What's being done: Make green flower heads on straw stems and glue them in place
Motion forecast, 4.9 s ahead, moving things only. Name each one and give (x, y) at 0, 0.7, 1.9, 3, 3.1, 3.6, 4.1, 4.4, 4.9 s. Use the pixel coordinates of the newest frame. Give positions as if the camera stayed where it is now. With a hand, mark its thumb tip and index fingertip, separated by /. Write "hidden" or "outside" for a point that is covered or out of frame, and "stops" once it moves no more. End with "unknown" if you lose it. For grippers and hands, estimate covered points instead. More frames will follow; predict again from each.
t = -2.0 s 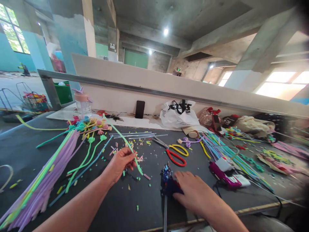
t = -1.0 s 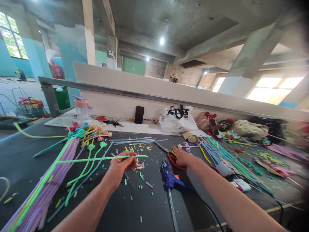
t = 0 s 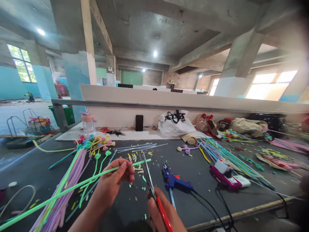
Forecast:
green pipe cleaner: (82, 184) (104, 193) (123, 187) (115, 196) (116, 193) (114, 193) (113, 200) (111, 202) (110, 205)
red and yellow scissors: (156, 198) (153, 208) (151, 212) (147, 204) (148, 197) (149, 196) (147, 201) (146, 204) (142, 209)
left hand: (128, 163)/(131, 165) (137, 197)/(136, 202) (142, 177)/(138, 181) (136, 177)/(134, 180) (137, 177)/(135, 179) (136, 175)/(131, 178) (134, 179)/(130, 183) (133, 179)/(128, 184) (134, 181)/(130, 187)
right hand: (149, 198)/(147, 205) (144, 210)/(148, 202) (142, 215)/(146, 213) (141, 201)/(142, 208) (141, 195)/(143, 208) (144, 187)/(144, 200) unknown

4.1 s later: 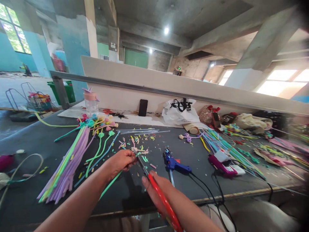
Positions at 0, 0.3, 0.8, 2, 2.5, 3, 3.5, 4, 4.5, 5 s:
green pipe cleaner: (119, 175) (118, 176) (117, 178) (121, 170) (115, 180) (110, 185) stops
red and yellow scissors: (152, 179) (151, 182) (147, 185) (150, 172) (152, 180) (149, 184) (148, 185) (148, 183) (150, 179) (153, 182)

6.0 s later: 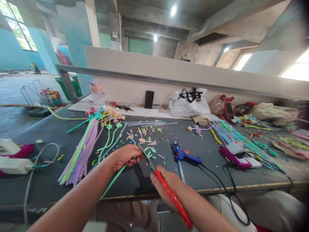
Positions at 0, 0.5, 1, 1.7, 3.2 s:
green pipe cleaner: (120, 172) (124, 168) (126, 168) (125, 166) (128, 163)
right hand: (152, 175)/(155, 181) (154, 171)/(157, 179) (158, 169)/(158, 178) (153, 171)/(156, 178) (153, 173)/(156, 180)

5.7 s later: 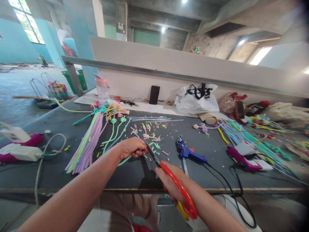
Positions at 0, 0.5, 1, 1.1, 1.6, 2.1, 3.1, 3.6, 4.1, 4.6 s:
green pipe cleaner: (130, 157) (133, 158) (132, 158) (132, 157) (132, 156) (131, 155) (132, 154) (133, 154) (136, 150) (137, 150)

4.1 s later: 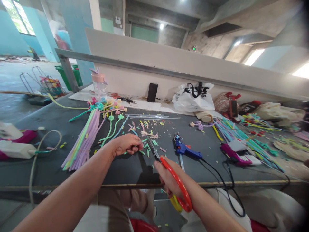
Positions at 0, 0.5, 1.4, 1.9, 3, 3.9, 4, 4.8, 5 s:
green pipe cleaner: (134, 147) (135, 147) (134, 147) (134, 146) (137, 146) (140, 145) stops

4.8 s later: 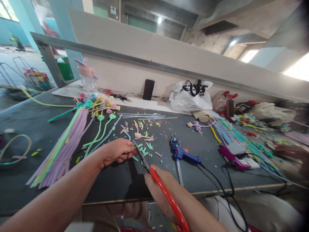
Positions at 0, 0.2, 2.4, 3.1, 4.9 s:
red and yellow scissors: (153, 173) (153, 173) (159, 175) (155, 176) hidden

